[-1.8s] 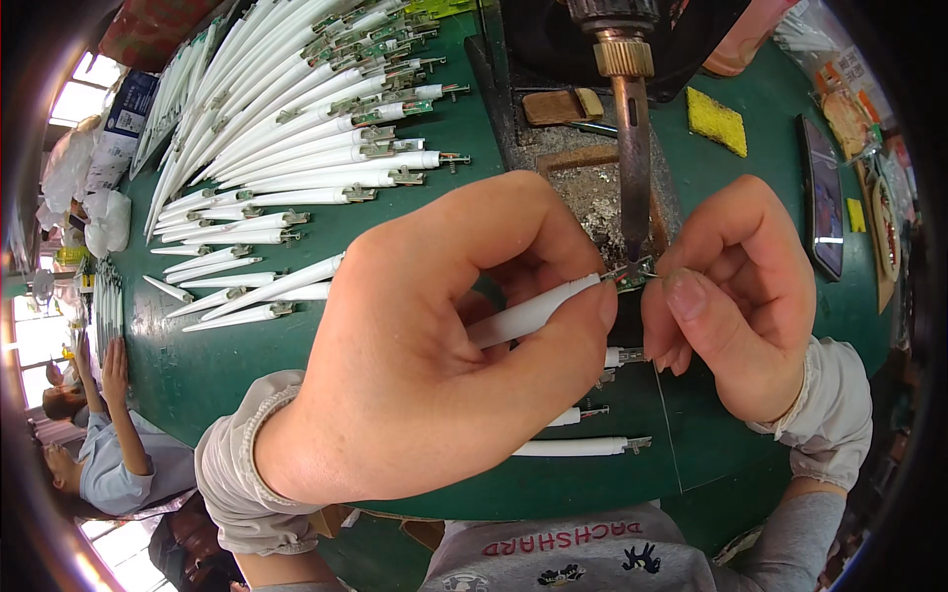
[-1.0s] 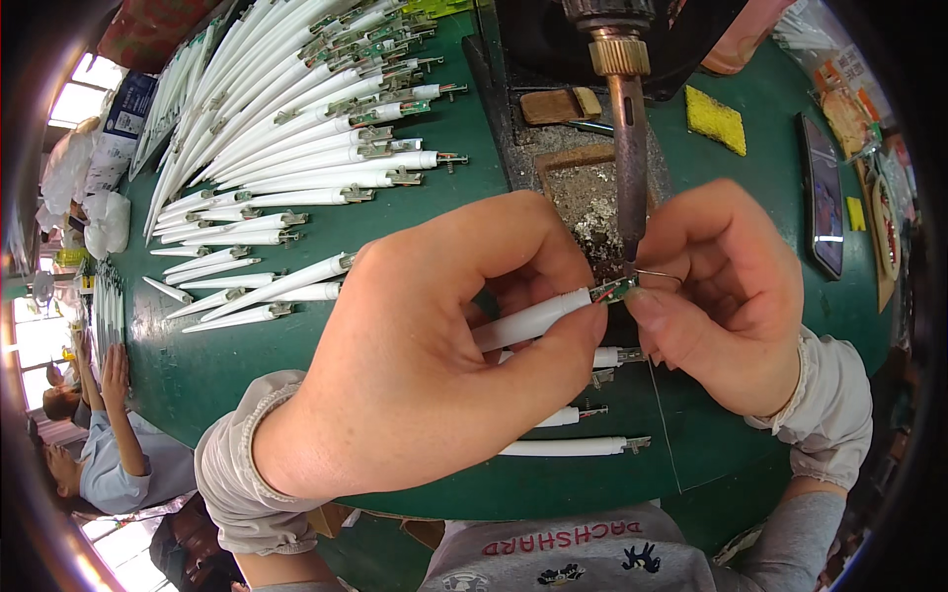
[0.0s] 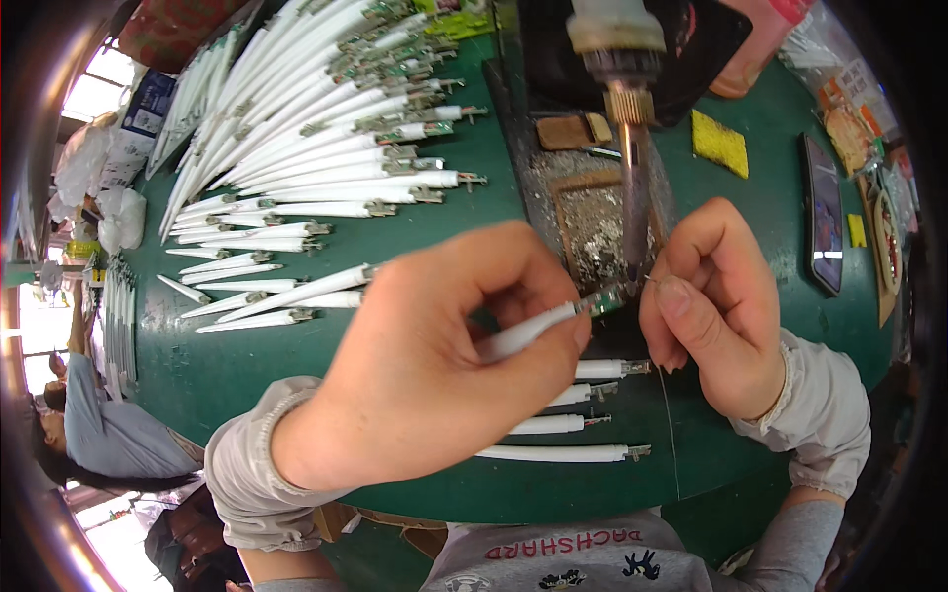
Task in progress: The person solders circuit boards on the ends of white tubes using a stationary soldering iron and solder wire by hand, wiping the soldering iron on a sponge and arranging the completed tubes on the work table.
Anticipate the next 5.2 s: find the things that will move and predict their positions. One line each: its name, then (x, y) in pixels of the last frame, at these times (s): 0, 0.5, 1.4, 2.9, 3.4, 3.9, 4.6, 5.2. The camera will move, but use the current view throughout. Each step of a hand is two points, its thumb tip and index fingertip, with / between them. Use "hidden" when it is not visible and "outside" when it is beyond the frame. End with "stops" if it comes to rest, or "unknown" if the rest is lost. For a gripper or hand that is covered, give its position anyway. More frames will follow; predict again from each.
thin solder wire: (659, 370) (661, 370) (652, 432) (663, 388) (658, 381) (656, 380) (645, 388) (680, 393)
white tube with circuit board: (507, 340) (460, 383) (532, 412) stops
white tube with circuit board: (304, 292) (304, 292) (531, 379) (518, 328) (514, 332) (524, 332) (520, 321) (483, 380)
left hand: (557, 338)/(551, 313) (542, 403)/(551, 363) (552, 386)/(565, 363) (593, 317)/(581, 291) (578, 327)/(570, 306) (577, 333)/(576, 304) (596, 305)/(583, 271) (576, 407)/(582, 396)
right hand: (674, 288)/(682, 274) (659, 293)/(672, 285) (641, 387)/(632, 345) (662, 309)/(676, 289) (638, 334)/(648, 275) (644, 319)/(655, 271) (665, 295)/(668, 271) (669, 298)/(680, 289)

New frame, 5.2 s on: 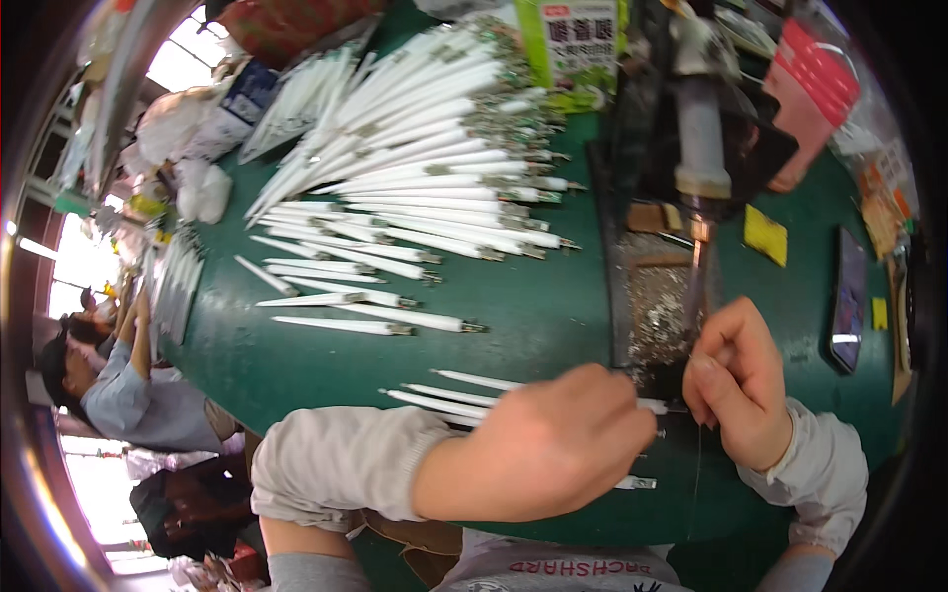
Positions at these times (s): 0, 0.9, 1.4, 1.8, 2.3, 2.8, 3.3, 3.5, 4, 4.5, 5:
thin solder wire: (701, 434) (686, 466) (678, 462) (675, 459) (675, 458) (694, 480) (696, 475) (696, 475) (693, 475) (682, 447) (706, 433)
white tube with circuit board: (548, 407) (595, 411) stops
white tube with circuit board: (406, 315) (497, 380) (575, 420) (574, 420) (581, 415) (584, 405) (588, 406) (588, 404) (581, 409) (590, 386) (594, 364)
left hand: (617, 439)/(626, 428) (566, 408)/(593, 387) (613, 434)/(620, 410) (614, 433)/(622, 410) (614, 430)/(621, 411) (621, 419)/(620, 401) (624, 420)/(623, 401) (622, 417)/(623, 398) (619, 414)/(621, 393) (623, 402)/(623, 382) (643, 360)/(636, 349)
right hand: (702, 359)/(712, 354) (671, 423)/(691, 393) (668, 429)/(674, 394) (665, 430)/(671, 395) (664, 426)/(673, 392) (669, 418)/(678, 392) (679, 420)/(673, 391) (675, 423)/(676, 393) (672, 416)/(675, 390) (688, 418)/(695, 369) (698, 364)/(705, 356)

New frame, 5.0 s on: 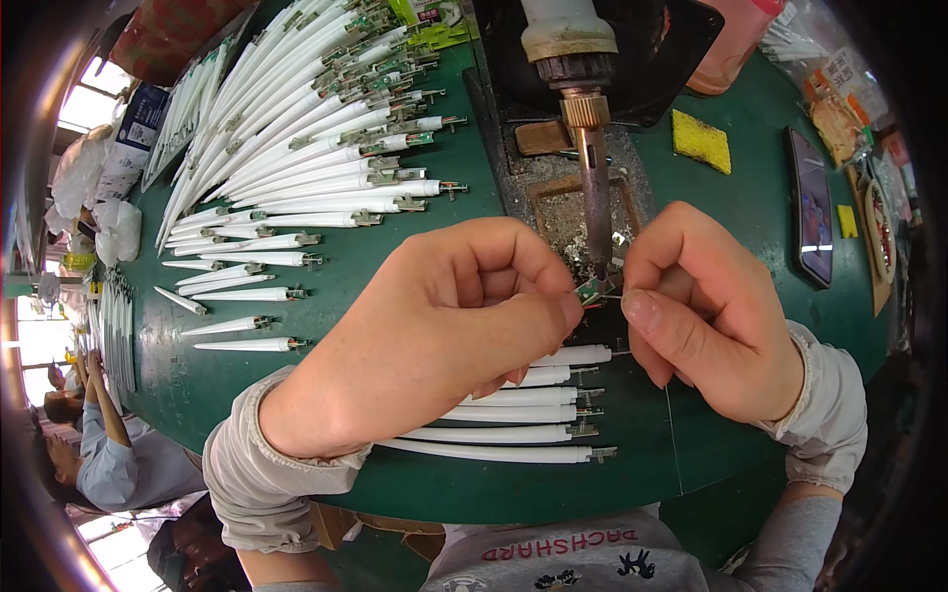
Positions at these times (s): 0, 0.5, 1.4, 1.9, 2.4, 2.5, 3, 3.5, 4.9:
thin solder wire: (667, 392) (655, 387) (631, 426) (632, 375) (638, 414) (666, 415) (625, 426) (671, 436) (668, 393)
white tube with circuit board: (496, 329) (495, 325) (500, 383) (503, 380) (504, 358) (501, 354) (505, 386) (507, 386) (492, 350)
left hand: (563, 311)/(553, 299) (564, 298)/(555, 289) (573, 387)/(566, 368) (554, 390)/(552, 362) (548, 361)/(547, 344) (542, 356)/(541, 339) (553, 395)/(561, 368) (559, 393)/(563, 375) (560, 331)/(553, 322)
right hand: (639, 306)/(648, 293) (637, 295)/(643, 278) (641, 389)/(626, 372) (613, 366)/(619, 346) (637, 370)/(643, 331) (643, 365)/(647, 329) (637, 388)/(623, 366) (627, 366)/(642, 347) (655, 315)/(669, 305)

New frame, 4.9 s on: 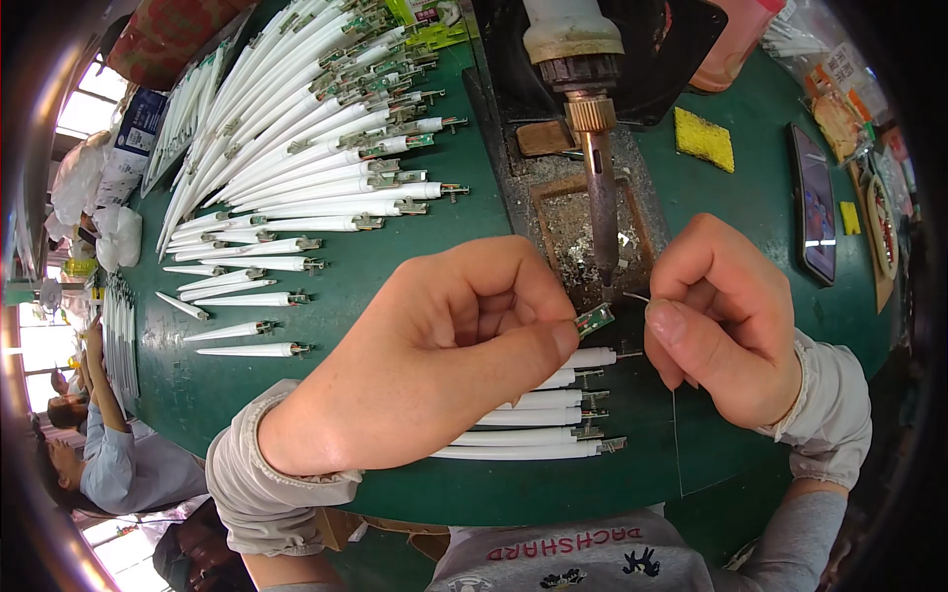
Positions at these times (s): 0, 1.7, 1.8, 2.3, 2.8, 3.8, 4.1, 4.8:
thin solder wire: (674, 397) (674, 426) (666, 432) (680, 449) (632, 402) (669, 400) (668, 398) (660, 392)
white tube with circuit board: (496, 355) (501, 374) stops
white tube with circuit board: (341, 209) (421, 321) (459, 367) (497, 375) (499, 373) (500, 330) stops
left hand: (565, 336)/(557, 326) (475, 322)/(503, 300) (512, 372)/(535, 348) (564, 391)/(569, 365) (565, 391)/(567, 369) (578, 324)/(565, 317) (584, 319)/(570, 312) (580, 304)/(566, 298)
right hand: (661, 318)/(674, 307) (639, 350)/(652, 332) (640, 363)/(647, 332) (626, 373)/(633, 345) (641, 378)/(627, 359) (644, 323)/(663, 309) (646, 316)/(667, 302) (642, 314)/(659, 299)

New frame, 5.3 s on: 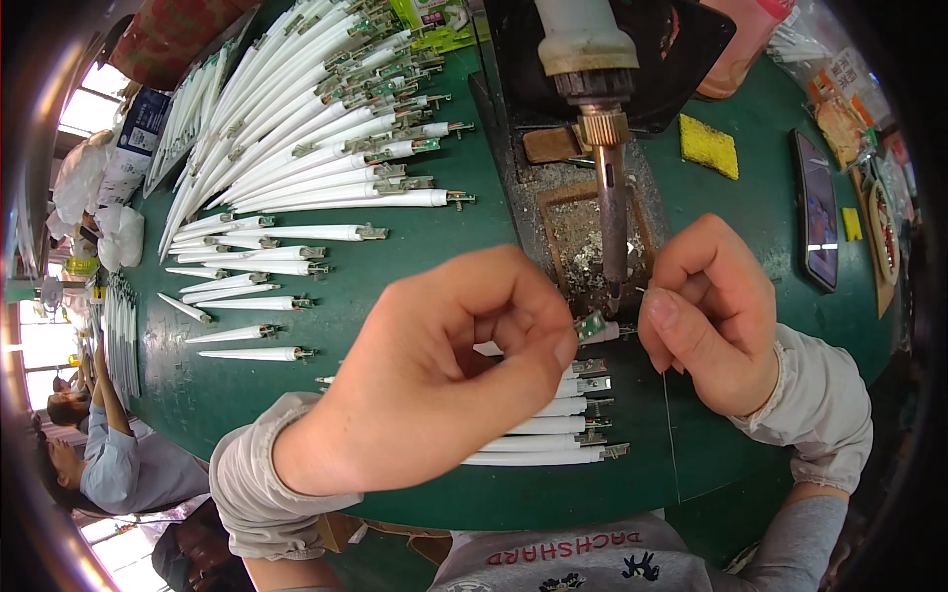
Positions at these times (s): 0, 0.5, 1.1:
white tube with circuit board: (489, 349) (499, 409) (448, 376)
left hand: (555, 346)/(549, 336) (549, 399)/(558, 384) (303, 363)/(300, 339)
right hand: (651, 302)/(661, 292) (640, 309)/(653, 299) (661, 276)/(672, 276)

